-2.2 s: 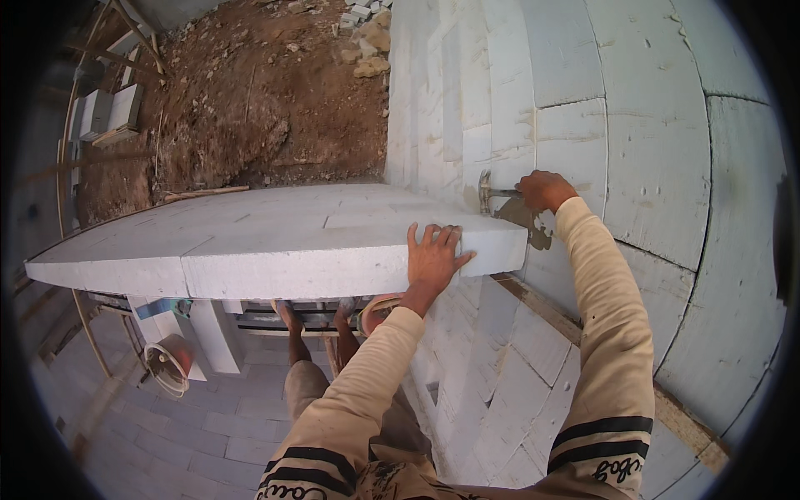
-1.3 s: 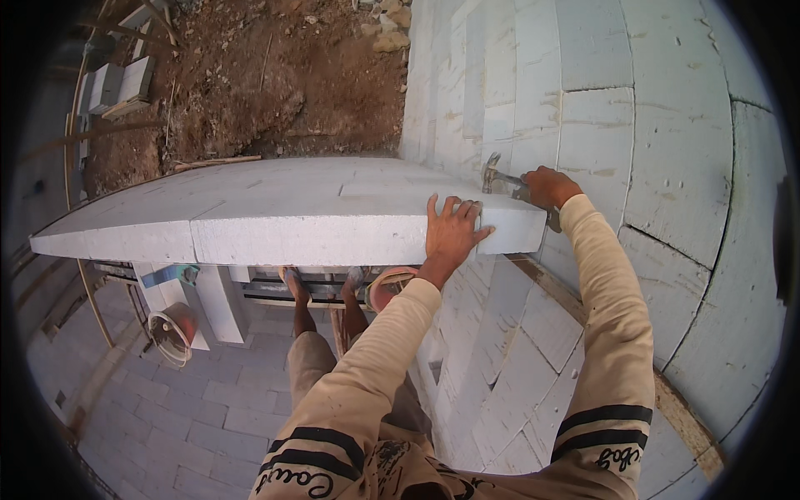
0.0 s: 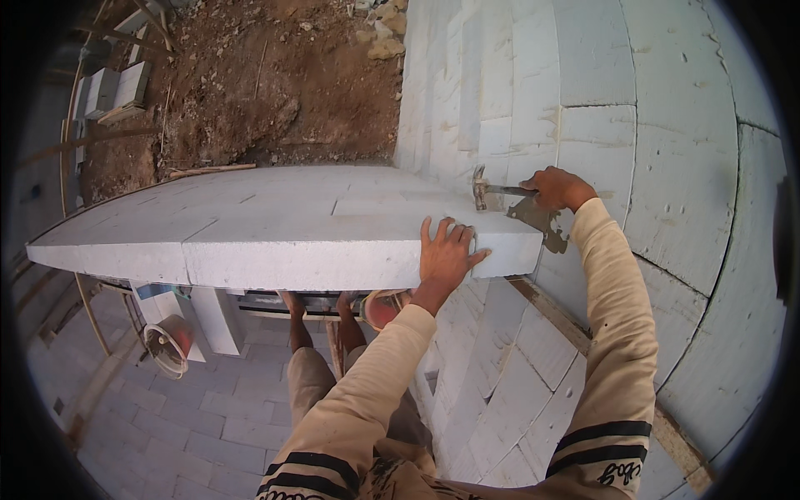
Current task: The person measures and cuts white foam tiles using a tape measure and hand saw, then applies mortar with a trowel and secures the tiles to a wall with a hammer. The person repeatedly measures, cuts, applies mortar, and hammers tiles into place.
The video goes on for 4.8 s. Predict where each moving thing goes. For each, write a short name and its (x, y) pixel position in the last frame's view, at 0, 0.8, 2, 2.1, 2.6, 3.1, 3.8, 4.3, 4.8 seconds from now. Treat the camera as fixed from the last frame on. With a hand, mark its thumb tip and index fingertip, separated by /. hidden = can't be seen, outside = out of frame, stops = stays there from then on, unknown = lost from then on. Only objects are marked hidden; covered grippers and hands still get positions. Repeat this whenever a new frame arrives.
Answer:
metal claw hammer: (499, 190) (485, 183) (517, 161) (516, 166) (515, 190) (496, 178) (492, 201) (506, 199) (490, 187)
right hand: (539, 199)/(524, 186) (517, 202)/(511, 196) (542, 194)/(541, 187) (542, 195)/(540, 189) (539, 208)/(534, 196) (526, 203)/(519, 193) (524, 222)/(515, 211) (528, 213)/(526, 204) (522, 211)/(513, 200)

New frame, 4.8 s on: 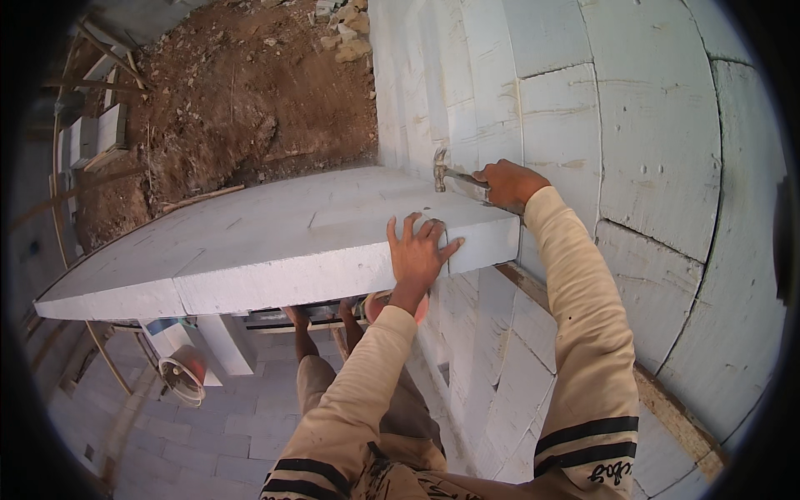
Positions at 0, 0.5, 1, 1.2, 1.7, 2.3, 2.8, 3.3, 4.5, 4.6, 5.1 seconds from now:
metal claw hammer: (458, 175) (464, 173) (490, 168) (502, 186) (459, 168) (445, 193) (457, 162) (489, 187) (542, 283) (524, 287) (510, 293)
left hand: (459, 241)/(441, 228) (458, 241)/(438, 228) (458, 241)/(440, 225) (458, 242)/(440, 225) (457, 244)/(430, 228) (452, 244)/(423, 232) (455, 241)/(425, 230) (456, 239)/(435, 218) (457, 239)/(443, 214) (457, 239)/(443, 215) (493, 225)/(475, 209)
right hand: (494, 194)/(484, 184) (500, 195)/(491, 185) (525, 194)/(519, 187) (531, 195)/(528, 189) (498, 189)/(489, 171) (484, 203)/(471, 190) (493, 194)/(482, 166) (519, 222)/(513, 195) (508, 337)/(519, 322) (502, 335)/(513, 319) (496, 335)/(488, 336)

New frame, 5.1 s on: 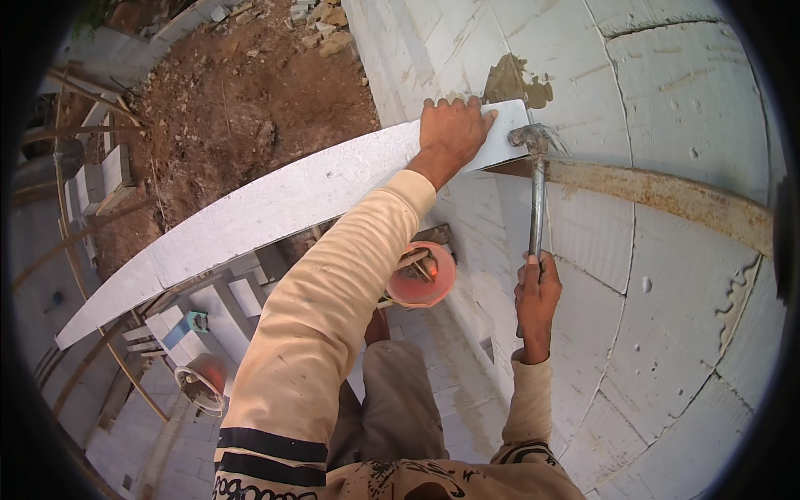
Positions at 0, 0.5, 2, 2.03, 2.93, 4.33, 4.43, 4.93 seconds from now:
metal claw hammer: (538, 197) (551, 193) (510, 215) (513, 210) (480, 210) (455, 254) (445, 253) (428, 226)
left hand: (493, 117)/(469, 109) (495, 118)/(476, 108) (449, 135)/(416, 119) (448, 134)/(416, 118) (408, 129)/(391, 126) (448, 139)/(417, 111) (456, 147)/(425, 110) (456, 147)/(421, 109)
right hand: (534, 257)/(524, 264) (548, 250)/(540, 262) (507, 265)/(506, 269) (510, 265)/(508, 268) (497, 272)/(499, 263) (448, 300)/(428, 306) (439, 283)/(419, 287) (417, 255)/(402, 263)

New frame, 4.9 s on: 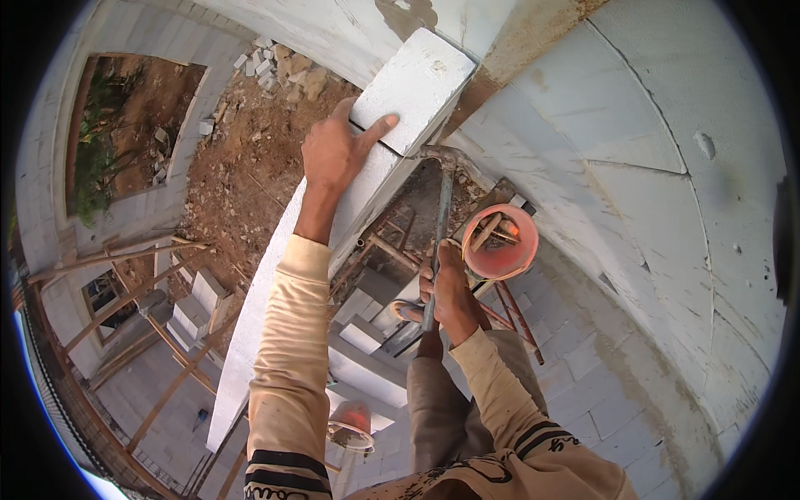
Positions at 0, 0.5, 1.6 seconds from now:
metal claw hammer: (444, 206) (438, 208) (422, 216)
right hand: (450, 241)/(438, 257) (439, 240)/(420, 253) (419, 236)/(400, 245)

